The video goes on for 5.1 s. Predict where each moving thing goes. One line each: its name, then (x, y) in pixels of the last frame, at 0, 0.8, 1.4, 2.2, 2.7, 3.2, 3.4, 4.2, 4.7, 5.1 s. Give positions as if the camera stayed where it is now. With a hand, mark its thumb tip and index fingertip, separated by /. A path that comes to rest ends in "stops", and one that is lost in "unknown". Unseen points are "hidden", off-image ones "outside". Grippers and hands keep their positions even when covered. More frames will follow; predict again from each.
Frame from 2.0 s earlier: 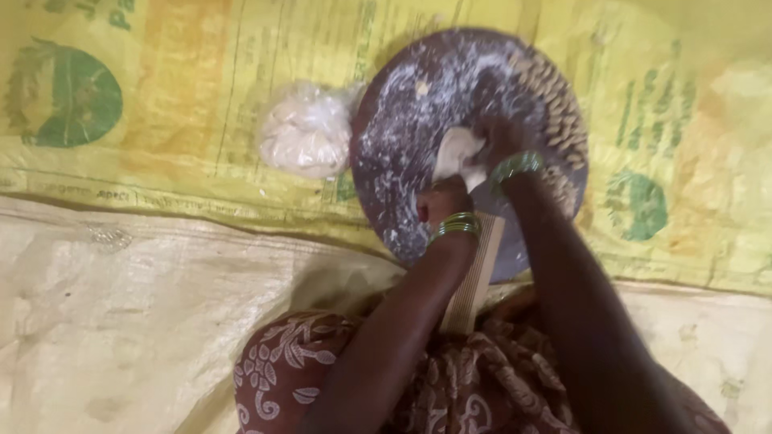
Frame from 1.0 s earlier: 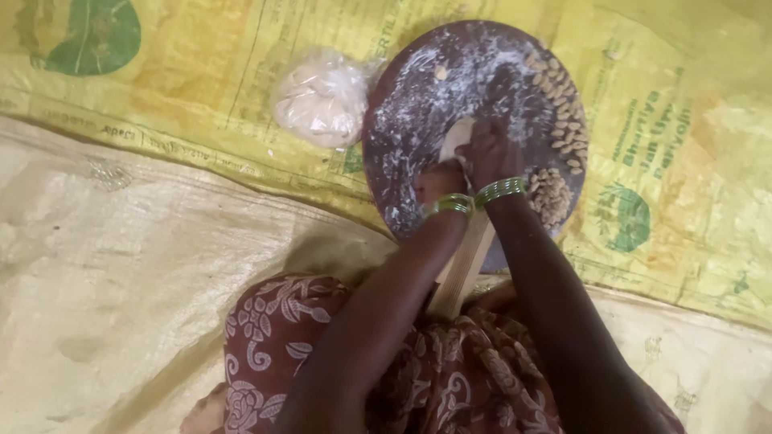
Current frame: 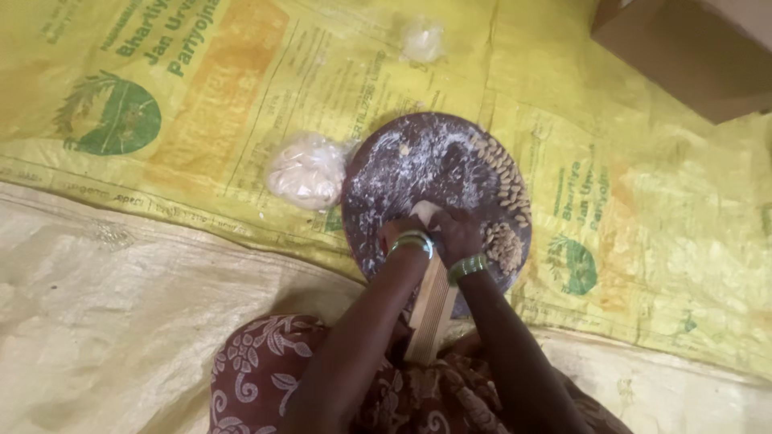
large lump of white dough: (426, 215) (416, 194) (446, 225) (424, 208) (410, 217) (417, 217) (415, 214) (439, 207) (429, 217) (418, 214)
left hand: (423, 241)/(413, 236) (412, 227)/(402, 221) (432, 228)/(418, 223) (409, 244)/(401, 248) (401, 243)/(396, 247) (404, 260)/(396, 257) (403, 261)/(391, 255) (435, 220)/(432, 210) (425, 227)/(425, 206) (425, 260)/(423, 244)
right hand: (434, 232)/(437, 224) (421, 183)/(443, 173) (459, 226)/(456, 207) (439, 179)/(440, 168) (422, 225)/(431, 206) (426, 192)/(443, 178) (425, 185)/(437, 179) (437, 232)/(449, 201) (428, 230)/(441, 197) (431, 204)/(428, 195)

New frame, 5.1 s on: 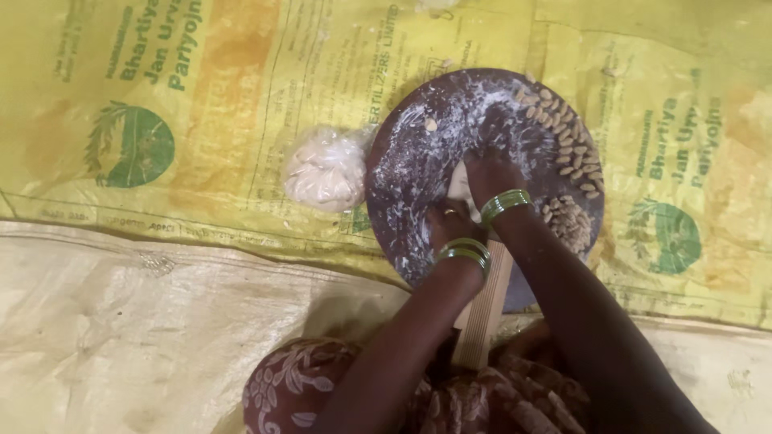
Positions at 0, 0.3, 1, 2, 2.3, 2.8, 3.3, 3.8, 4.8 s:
large lump of white dough: (462, 186) (472, 184) (463, 216) (470, 212) (477, 196) (475, 203) (457, 195) (458, 205) (452, 209)
left hand: (472, 242)/(470, 221) (465, 232)/(456, 209) (459, 211)/(454, 194) (461, 178)/(458, 165) (462, 195)/(474, 171) (462, 214)/(451, 188) (454, 226)/(451, 219) (453, 266)/(461, 227) (455, 275)/(455, 230)
right hand: (478, 171)/(474, 159) (481, 154)/(472, 131) (491, 260)/(469, 220) (479, 175)/(475, 160) (472, 216)/(479, 189) (488, 207)/(498, 171) (469, 175)/(461, 169) (473, 197)/(469, 165) (453, 208)/(463, 171)

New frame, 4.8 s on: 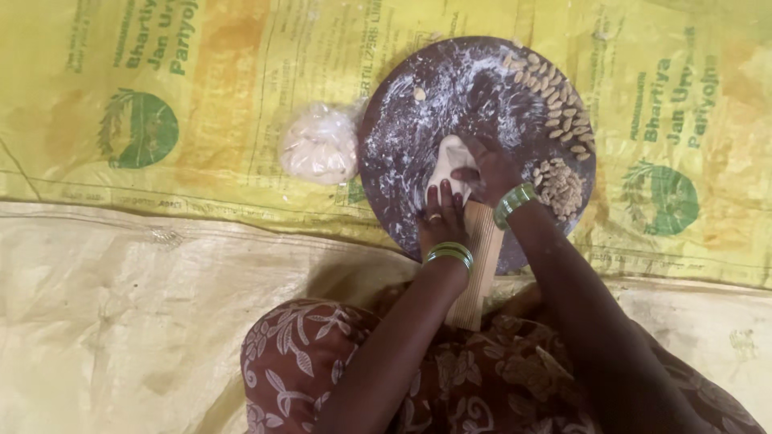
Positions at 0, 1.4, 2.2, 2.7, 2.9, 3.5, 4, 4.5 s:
large lump of white dough: (452, 169) (453, 169) (467, 154) (511, 178) (494, 197) (463, 186) (470, 189) (460, 201)
ridged wooden slats: (478, 265) (478, 265) (478, 265) (521, 276) (507, 272) (517, 256) (553, 297) (578, 272)
left hand: (457, 234)/(456, 189) (465, 219)/(452, 182) (483, 202)/(484, 160) (499, 188)/(500, 156) (495, 201)/(501, 157) (493, 216)/(489, 160) (498, 231)/(493, 173) (462, 254)/(483, 215)
right hand: (453, 168)/(462, 130) (466, 170)/(471, 153) (490, 191)/(487, 144) (477, 239)/(485, 210) (471, 269)/(469, 253) (473, 293)/(489, 251) (549, 275)/(576, 254) (610, 268)/(571, 252)

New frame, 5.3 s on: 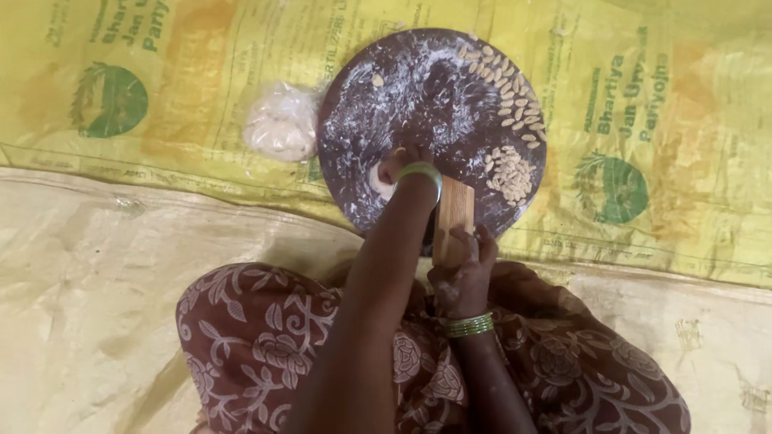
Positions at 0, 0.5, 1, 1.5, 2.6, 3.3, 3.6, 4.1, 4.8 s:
large lump of white dough: (386, 180) (392, 168) (407, 176) (388, 164) (389, 182) (349, 167) (402, 192) (471, 225) (398, 161)
ridged wooden slats: (454, 223) (451, 209) (443, 231) (477, 241) (376, 135) stops
left hand: (425, 177)/(416, 149) (431, 159)/(413, 142) (421, 182)/(411, 148) (392, 169)/(375, 144) (388, 184)/(372, 147) (349, 168)/(333, 134) (394, 187)/(409, 183) (422, 197)/(451, 210) (327, 158)/(351, 163)
right hand: (447, 257)/(470, 227) (432, 252)/(446, 225) (432, 276)/(441, 238) (476, 259)/(494, 230) (414, 280)/(412, 264) (405, 255)/(412, 237) (411, 198)/(425, 162) (517, 166)/(503, 188) (414, 175)/(419, 150)

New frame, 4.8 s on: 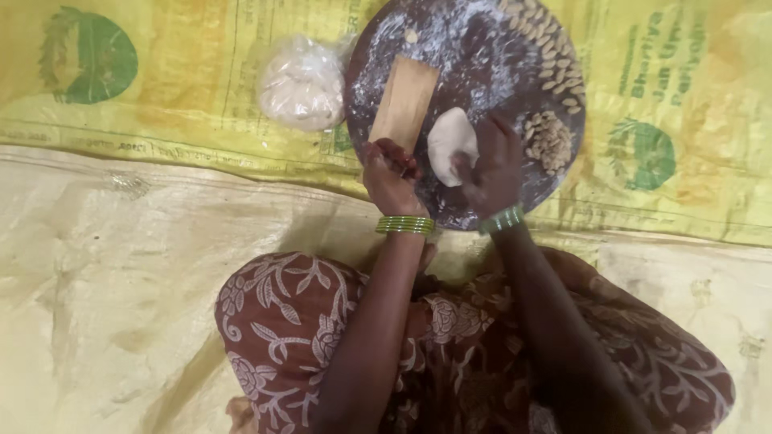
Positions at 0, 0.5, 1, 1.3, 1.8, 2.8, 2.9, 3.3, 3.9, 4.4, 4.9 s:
large lump of white dough: (452, 146) (451, 119) (455, 126) (482, 155) (479, 161) (498, 164) (498, 164) (498, 161) (497, 158) (503, 151) (518, 89)
small pinch of white dough: hidden hidden hidden hidden hidden hidden hidden hidden hidden (497, 205) (560, 176)
left hand: (366, 141)/(394, 146) (374, 138)/(397, 150) (410, 148)/(427, 151) (416, 144)/(431, 149) (428, 141)/(433, 155) (442, 156)/(420, 144) (455, 156)/(433, 140) (502, 171)/(526, 123) (501, 169)/(498, 134) (495, 171)/(495, 119) (518, 113)/(519, 47)
right hand: (462, 160)/(473, 131) (431, 85)/(439, 91) (440, 122)/(450, 100) (454, 211)/(471, 160) (452, 222)/(466, 188) (509, 213)/(511, 212) (518, 202)/(519, 196) (524, 174)/(516, 152) (501, 169)/(504, 154) (508, 210)/(510, 202) (567, 182)/(572, 178)

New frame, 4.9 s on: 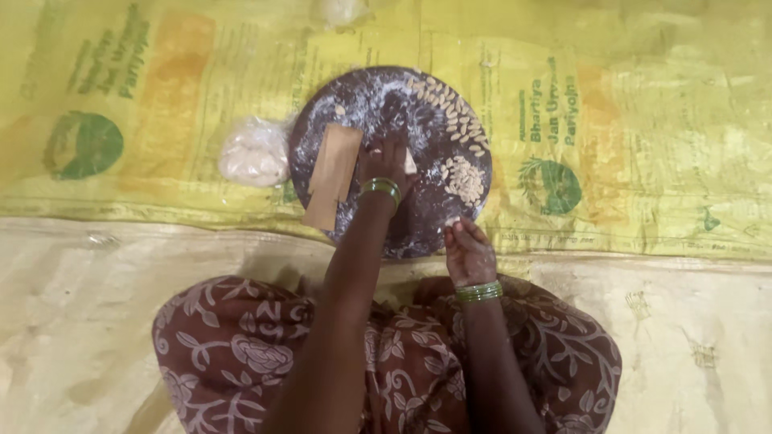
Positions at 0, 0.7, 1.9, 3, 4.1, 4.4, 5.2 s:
small pinch of white dough: (451, 222) (432, 223) (423, 244) hidden (416, 235) stops
left hand: (418, 180)/(404, 133) (414, 243)/(413, 212) (374, 201)/(370, 203) (390, 221)/(386, 211) (399, 229)/(407, 219) (399, 215)/(402, 226) (405, 226)/(403, 224)
right hand: (458, 226)/(461, 223) (443, 223)/(439, 218) (431, 242)/(428, 246) (436, 234)/(428, 233) (424, 235)/(421, 230) (422, 235)/(420, 226) (418, 236)/(422, 231)

